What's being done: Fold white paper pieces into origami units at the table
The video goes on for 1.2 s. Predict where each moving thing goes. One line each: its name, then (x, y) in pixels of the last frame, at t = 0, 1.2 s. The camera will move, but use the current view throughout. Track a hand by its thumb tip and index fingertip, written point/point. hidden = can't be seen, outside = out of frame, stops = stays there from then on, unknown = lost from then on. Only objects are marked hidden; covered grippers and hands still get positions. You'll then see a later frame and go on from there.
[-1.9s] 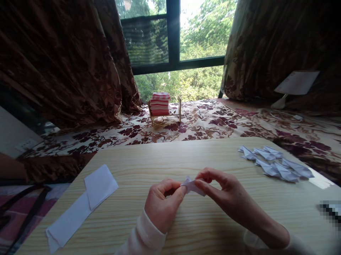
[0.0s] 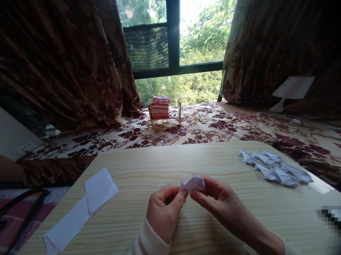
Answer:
folded white origami unit: (193, 184) (249, 147)
left hand: (186, 190)/(189, 192) (181, 183)/(181, 185)
right hand: (191, 191)/(189, 189) (257, 147)/(256, 154)

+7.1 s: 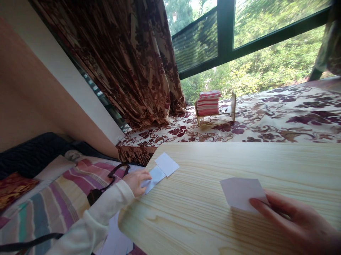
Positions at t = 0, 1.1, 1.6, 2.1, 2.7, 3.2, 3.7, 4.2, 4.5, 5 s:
white paper piece: (244, 195) (243, 195) (254, 193) (268, 191) (287, 209) (278, 199) (280, 191) (274, 191) stops
white paper slip: (154, 178) (149, 162) (157, 166) (156, 171) stops
left hand: (145, 186)/(152, 180) (141, 165)/(138, 170) (150, 165)/(149, 163) (258, 176)/(255, 183) (277, 192)/(274, 191) (261, 180)/(271, 188) (269, 186)/(260, 191) (263, 176)/(258, 181) (259, 180)/(252, 177) (257, 187)/(266, 192)

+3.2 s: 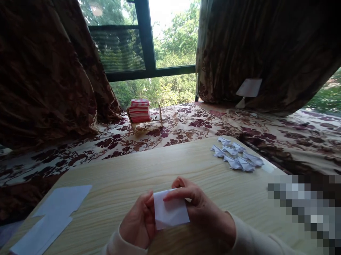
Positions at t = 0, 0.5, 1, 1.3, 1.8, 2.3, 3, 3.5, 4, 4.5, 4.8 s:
white paper piece: (171, 209) (172, 200) (168, 204) (167, 200) (168, 200) (168, 213) outside outside outside outside outside
left hand: (161, 194)/(169, 198) (165, 200)/(164, 203) (157, 195)/(160, 196) (157, 198)/(157, 192) (158, 205)/(164, 206) (157, 219)/(163, 223) outside outside outside outside outside
right hand: (172, 208)/(162, 204) (175, 181)/(170, 190) (167, 206)/(166, 210) (169, 202)/(166, 199) (174, 192)/(174, 181) (172, 205)/(172, 202) outside/(182, 253) (189, 243)/(186, 247) (191, 242)/(188, 245) (189, 245)/(186, 239) (187, 252)/(181, 245)

